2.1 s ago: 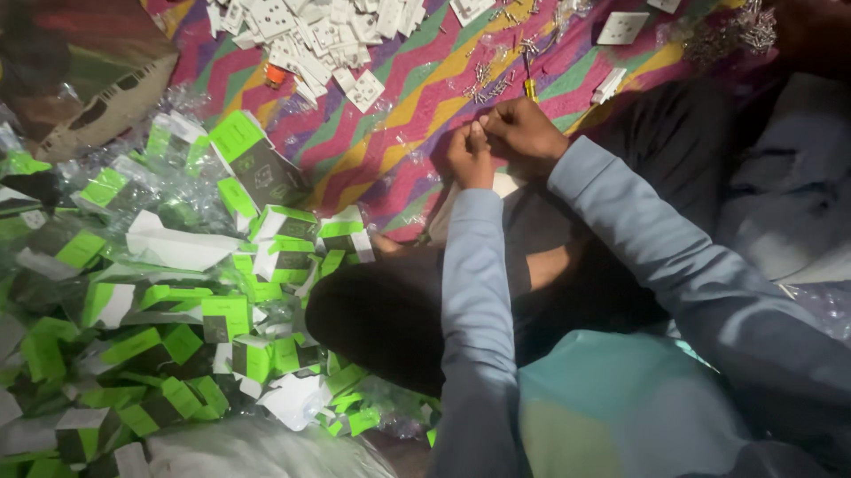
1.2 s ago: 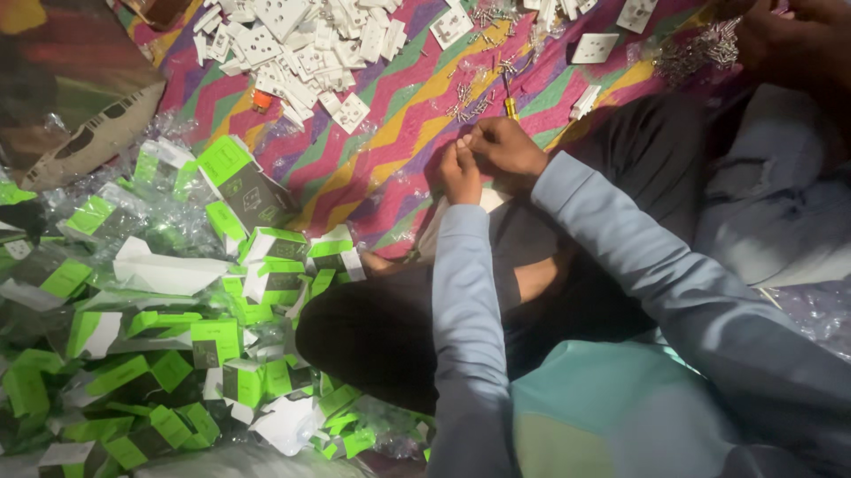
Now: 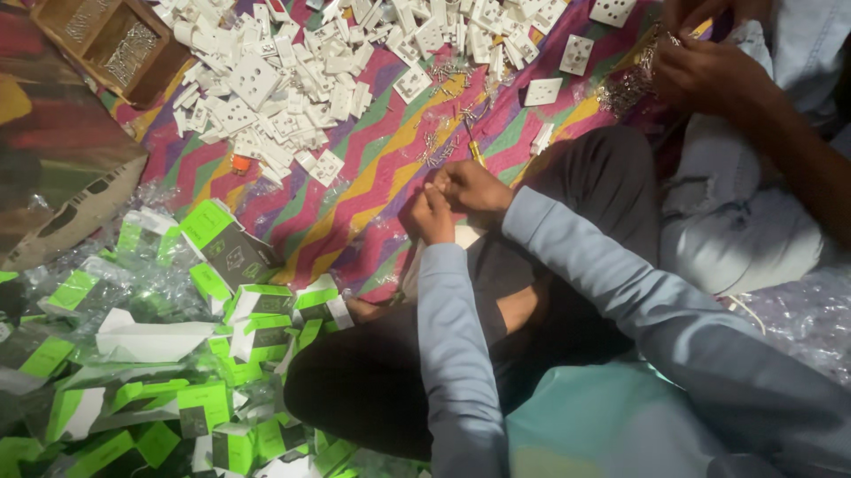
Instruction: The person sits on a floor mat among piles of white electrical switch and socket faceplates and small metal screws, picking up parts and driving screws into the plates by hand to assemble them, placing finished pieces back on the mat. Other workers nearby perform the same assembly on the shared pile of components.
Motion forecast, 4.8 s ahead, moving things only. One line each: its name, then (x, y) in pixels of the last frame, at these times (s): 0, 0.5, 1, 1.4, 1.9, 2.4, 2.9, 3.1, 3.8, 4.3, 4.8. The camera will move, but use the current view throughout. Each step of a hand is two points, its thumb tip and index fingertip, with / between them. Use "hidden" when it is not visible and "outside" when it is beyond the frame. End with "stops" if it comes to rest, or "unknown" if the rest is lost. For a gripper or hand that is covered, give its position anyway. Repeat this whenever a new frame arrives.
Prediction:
left hand: (431, 177)/(443, 179) (431, 180)/(435, 182) (424, 179)/(434, 188) (431, 178)/(431, 180) (435, 192)/(432, 193) (441, 192)/(434, 190) (444, 189)/(436, 187) (445, 181)/(438, 175) (448, 185)/(445, 190) (445, 181)/(443, 185) (440, 174)/(438, 181)
right hand: (434, 184)/(435, 187) (435, 186)/(433, 185) (434, 191)/(433, 189) (438, 184)/(436, 183) (461, 166)/(464, 162) (451, 156)/(447, 148) (450, 157)/(451, 148) (449, 179)/(445, 169) (455, 190)/(450, 181) (454, 177)/(448, 178) (443, 176)/(438, 174)

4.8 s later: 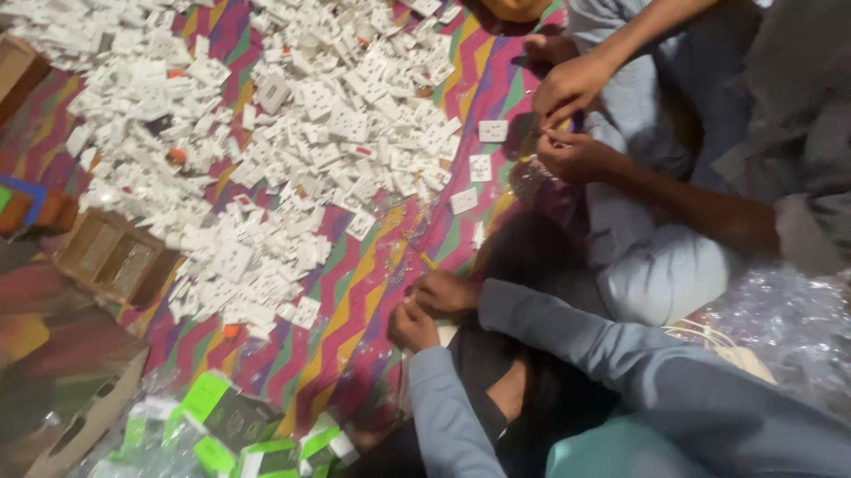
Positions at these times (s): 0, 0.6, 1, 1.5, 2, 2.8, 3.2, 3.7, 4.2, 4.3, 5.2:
small silver screws: hidden hidden (404, 306) (409, 302) (410, 291) (426, 284) (422, 285) (419, 289) hidden hidden hidden
left hand: (407, 293)/(409, 299) (402, 303)/(401, 311) (408, 304)/(402, 307) (411, 292)/(402, 290) (414, 290)/(406, 287) (431, 286)/(427, 282) (423, 288)/(422, 285) (421, 290)/(424, 288) (428, 288)/(430, 288) (430, 288)/(432, 288) (422, 289)/(422, 289)
right hand: (407, 295)/(405, 294) (414, 272)/(424, 268) (405, 271)/(406, 264) (400, 274)/(402, 268) (406, 288)/(405, 290) (423, 278)/(442, 279) (421, 281)/(433, 284) (419, 285)/(418, 285) (409, 271)/(436, 275) (412, 262)/(436, 272) (408, 282)/(418, 278)

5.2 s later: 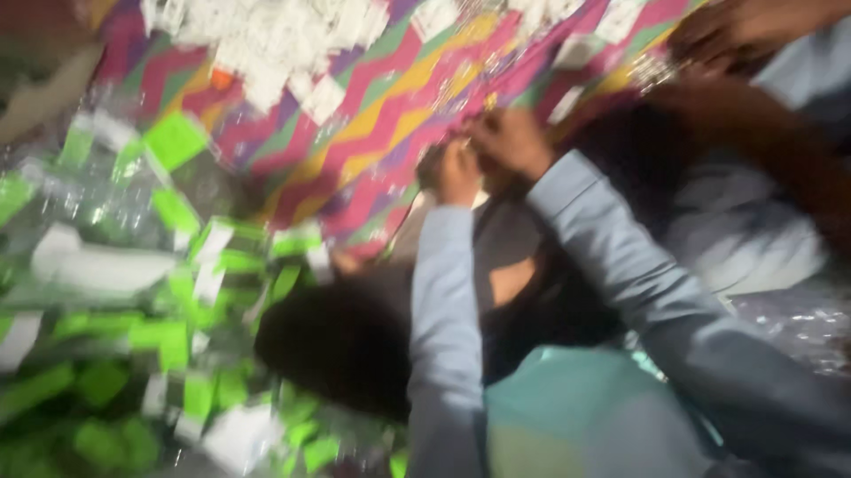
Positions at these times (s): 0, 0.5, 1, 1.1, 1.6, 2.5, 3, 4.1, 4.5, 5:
left hand: (470, 141)/(469, 141) (453, 137)/(456, 143) (432, 144)/(428, 152) (430, 145)/(426, 156) (433, 136)/(429, 144) (446, 127)/(440, 121) (458, 134)/(462, 132) (453, 140)/(452, 134) (450, 133)/(448, 138) (445, 125)/(445, 123)
right hand: (463, 125)/(472, 126) (452, 135)/(452, 134) (460, 119)/(461, 112) (452, 115)/(448, 100) (443, 102)/(442, 99) (437, 101)/(431, 86) (456, 136)/(456, 128) (452, 130)/(455, 136) (454, 139)/(451, 142) (450, 144)/(449, 141)

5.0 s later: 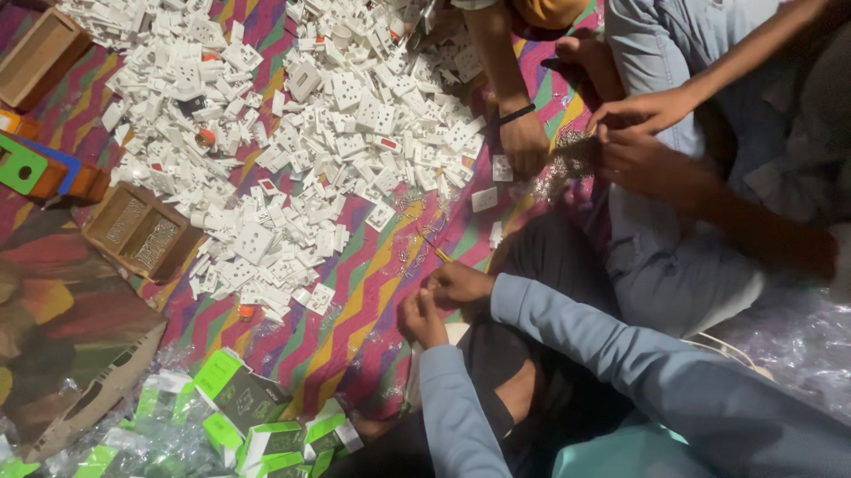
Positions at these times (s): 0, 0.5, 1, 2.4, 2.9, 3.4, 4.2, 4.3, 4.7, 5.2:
left hand: (421, 285)/(422, 283) (416, 289)/(431, 290) (422, 284)/(422, 283) (423, 293)/(420, 291) (431, 270)/(424, 268) (428, 280)/(426, 281) (430, 295)/(423, 295) (426, 293)/(421, 292) (402, 290)/(413, 282) (429, 277)/(427, 274)

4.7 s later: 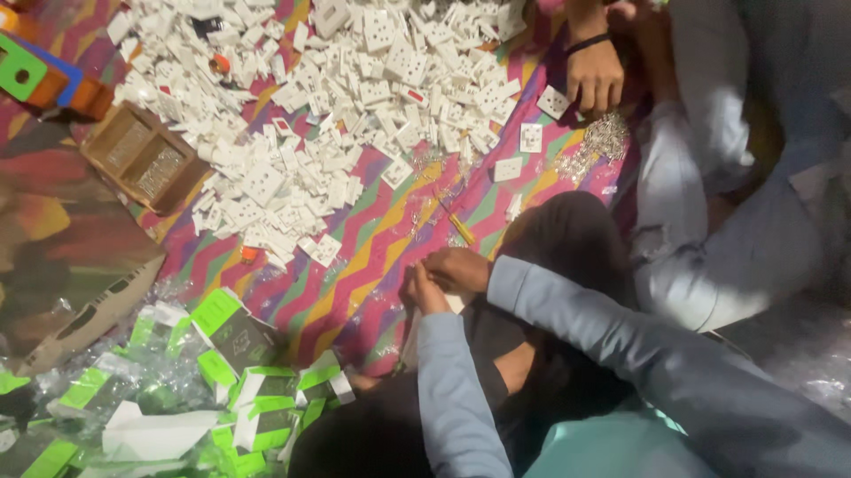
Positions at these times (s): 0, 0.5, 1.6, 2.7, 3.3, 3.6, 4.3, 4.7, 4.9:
small silver screws: hidden hidden hidden hidden (431, 273) (424, 263) (438, 249) hidden hidden
left hand: (410, 255)/(421, 249) (438, 246)/(436, 243) (444, 254)/(441, 252) (444, 245)/(443, 243) (434, 262)/(429, 261) (425, 253)/(422, 251) (436, 246)/(432, 235) (442, 243)/(443, 240) (440, 243)/(442, 241)
right hand: (427, 282)/(419, 272) (437, 254)/(429, 247) (441, 258)/(435, 248) (447, 249)/(439, 242) (455, 240)/(450, 233) (449, 248)/(445, 240) (441, 252)/(437, 244) (438, 244)/(436, 241) (434, 242)/(433, 238)

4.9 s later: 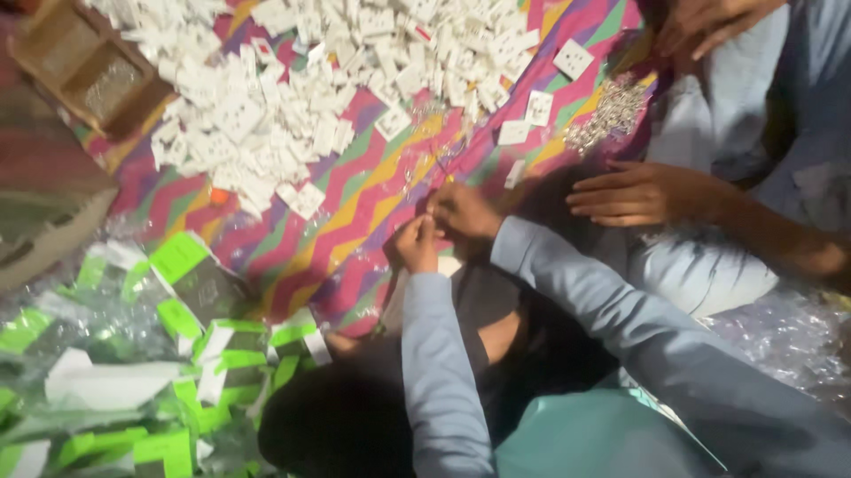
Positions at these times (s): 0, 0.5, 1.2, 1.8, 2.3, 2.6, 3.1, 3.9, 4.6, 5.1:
left hand: (429, 208)/(431, 206) (431, 211)/(430, 220) (428, 211)/(427, 211) (419, 205)/(424, 202) (419, 207)/(421, 207) (422, 209)/(420, 206) (419, 208)/(424, 211) (423, 224)/(421, 238) (432, 208)/(424, 200) (433, 207)/(433, 204)
right hand: (425, 208)/(424, 203) (419, 213)/(423, 196) (420, 203)/(423, 196) (416, 203)/(415, 203) (418, 200)/(422, 202) (417, 199)/(423, 202) (417, 212)/(416, 209) (424, 184)/(422, 176) (428, 199)/(426, 196) (433, 211)/(430, 205)

